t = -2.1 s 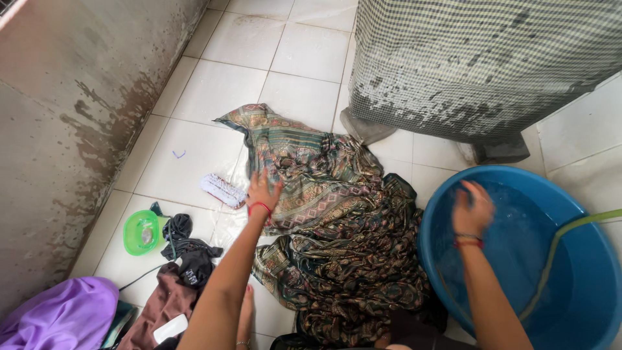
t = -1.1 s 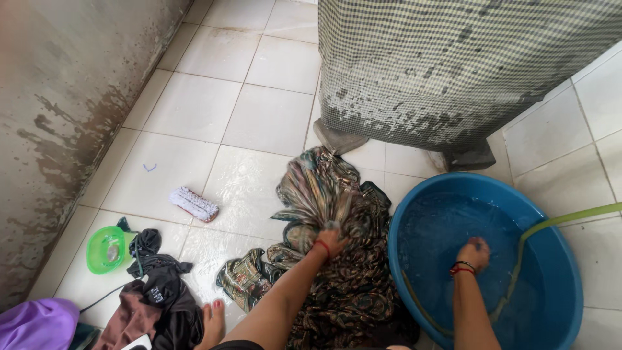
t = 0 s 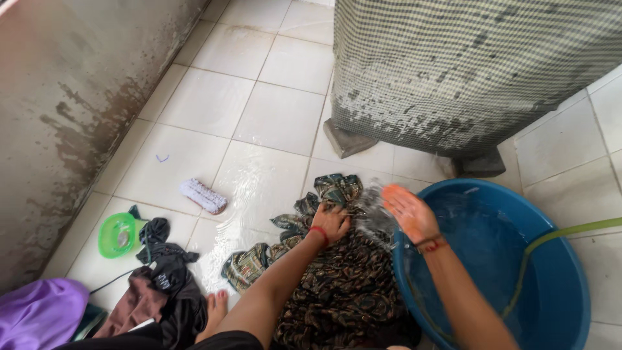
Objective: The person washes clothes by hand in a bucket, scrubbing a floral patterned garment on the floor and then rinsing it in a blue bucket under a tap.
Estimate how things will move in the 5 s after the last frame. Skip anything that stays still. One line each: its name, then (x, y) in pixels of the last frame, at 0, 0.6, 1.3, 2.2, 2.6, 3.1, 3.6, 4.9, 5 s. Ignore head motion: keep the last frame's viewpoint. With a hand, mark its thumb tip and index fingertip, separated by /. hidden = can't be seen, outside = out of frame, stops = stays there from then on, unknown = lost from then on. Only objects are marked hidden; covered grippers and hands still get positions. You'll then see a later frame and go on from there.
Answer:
dark green floral patterned garment: (335, 267) (325, 272) (316, 274) (314, 279) (316, 288) (311, 284) (309, 289) (304, 258) (304, 256)
left hand: (349, 221)/(345, 214) (323, 242)/(318, 229) (275, 250)/(263, 239) (296, 230)/(293, 233) (289, 228)/(284, 222) (276, 193)/(269, 182) (274, 200)/(260, 195) (139, 133)/(138, 129) (130, 127)/(130, 124)
right hand: (407, 197)/(393, 192) (327, 234)/(339, 228) (354, 218)/(368, 212) (303, 234)/(306, 242) (296, 222)/(305, 208) (312, 184)/(315, 178) (355, 160)/(364, 157) (460, 120)/(456, 126) (448, 121)/(443, 125)

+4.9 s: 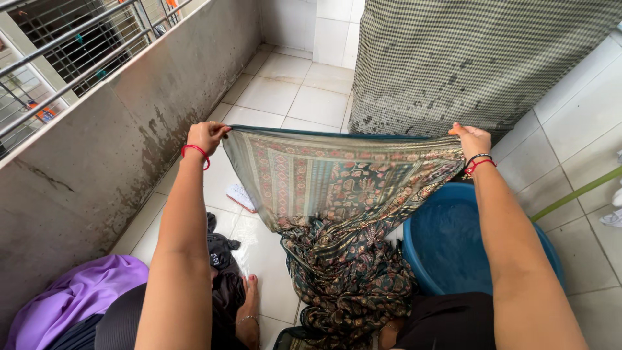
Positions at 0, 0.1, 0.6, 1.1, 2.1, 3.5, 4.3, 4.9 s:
dark green floral patterned garment: (340, 228) (341, 226) (336, 224) (341, 232) (326, 217) (339, 221) (331, 231) (338, 232)
left hand: (229, 128)/(227, 127) (224, 124)/(221, 123) (213, 84)/(216, 81) (345, 103)/(349, 109) (218, 64)/(220, 72) (300, 68)/(299, 74) (327, 95)/(330, 93) (354, 100)/(352, 106)
right hand: (453, 124)/(451, 129) (444, 123)/(442, 128) (407, 120)/(405, 122) (352, 110)/(353, 110) (381, 145)/(388, 151) (372, 116)/(363, 129) (349, 108)/(353, 117) (365, 95)/(355, 109)

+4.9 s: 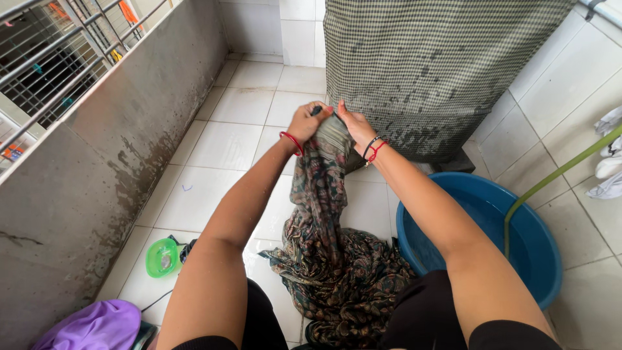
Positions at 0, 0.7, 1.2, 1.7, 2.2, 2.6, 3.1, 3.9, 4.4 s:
dark green floral patterned garment: (330, 248) (322, 237) (329, 244) (332, 240) (329, 235) (329, 238) (334, 248) (325, 234) (328, 239)
left hand: (330, 109)/(329, 116) (218, 95)/(216, 98) (328, 113)/(330, 121) (319, 107)/(320, 111) (213, 90)/(219, 100) (311, 104)/(314, 109) (335, 109)/(340, 127) (212, 89)/(216, 102) (322, 111)/(329, 119)
right hand: (341, 103)/(333, 118) (382, 138)/(380, 139) (334, 124)/(338, 124) (357, 125)/(347, 138) (385, 132)/(384, 139) (325, 123)/(327, 125) (342, 104)/(341, 108) (378, 137)/(378, 143) (327, 127)/(331, 132)

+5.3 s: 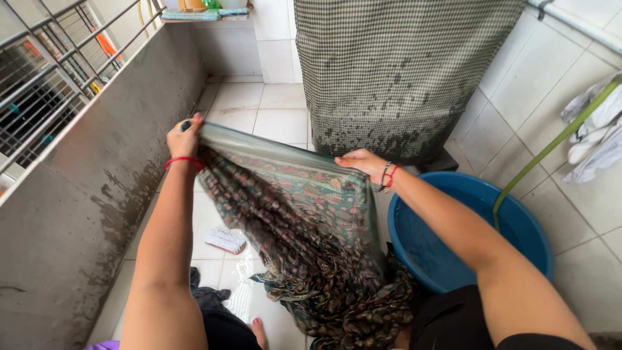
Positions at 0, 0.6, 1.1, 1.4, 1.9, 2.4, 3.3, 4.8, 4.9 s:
dark green floral patterned garment: (316, 241) (319, 251) (322, 257) (322, 250) (310, 237) (319, 264) (319, 240) (320, 256) (316, 251)
left hand: (201, 118)/(201, 124) (279, 125)/(283, 131) (315, 139)/(320, 152) (280, 126)/(280, 130) (180, 124)/(183, 136) (297, 128)/(302, 147) (220, 122)/(220, 125) (266, 129)/(261, 143) (238, 125)/(234, 138)
right hand: (338, 158)/(338, 167) (317, 145)/(316, 146) (312, 127)/(313, 130) (315, 133)/(308, 145) (357, 151)/(360, 157) (302, 146)/(306, 150) (352, 153)/(350, 161) (319, 160)/(320, 173) (328, 165)/(328, 178)

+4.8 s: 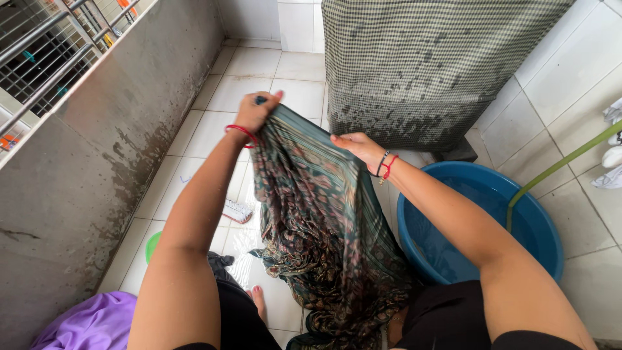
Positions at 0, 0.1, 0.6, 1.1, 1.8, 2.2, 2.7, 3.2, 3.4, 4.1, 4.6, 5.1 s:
left hand: (280, 96)/(274, 110) (250, 88)/(246, 102) (240, 91)/(233, 109) (321, 120)/(321, 132) (263, 96)/(253, 108) (225, 95)/(217, 116) (320, 134)/(311, 148) (299, 126)/(281, 142) (274, 114)/(255, 132) (269, 108)/(255, 127) (318, 112)/(324, 129) (358, 133)/(333, 142)
right hand: (334, 134)/(334, 148) (343, 141)/(341, 154) (369, 134)/(367, 137) (318, 138)/(321, 138) (333, 166)/(337, 173) (372, 148)/(373, 154) (325, 140)/(327, 140) (356, 157)/(355, 158) (377, 155)/(378, 159) (375, 130)/(376, 126) (321, 125)/(316, 117) (318, 165)/(316, 135)

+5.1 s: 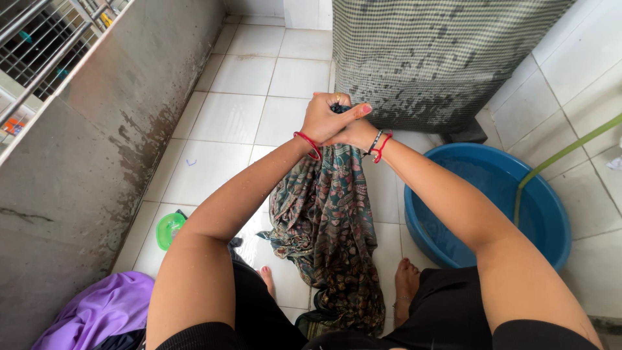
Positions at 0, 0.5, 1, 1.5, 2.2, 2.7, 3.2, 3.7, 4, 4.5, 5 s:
dark green floral patterned garment: (326, 219) (378, 203) (453, 168) (507, 182) (447, 211) (437, 206) (432, 203) (442, 199) (444, 199) (446, 200) (450, 196)
left hand: (364, 109)/(338, 119) (347, 207)/(343, 138) (430, 160)/(419, 148) (495, 179)/(482, 141) (451, 243)/(462, 206) (431, 230)/(443, 214) (445, 220)/(441, 215) (381, 201)/(371, 197) (377, 202)/(396, 213) (413, 154)/(421, 169) (423, 158)/(417, 159)
right hand: (322, 143)/(321, 112) (420, 57)/(424, 54) outside outside (466, 222)/(498, 207) (454, 219)/(466, 227) (451, 226)/(464, 222) (452, 223)/(472, 203) (451, 212)/(479, 190) (449, 231)/(459, 229) (443, 233)/(453, 236)

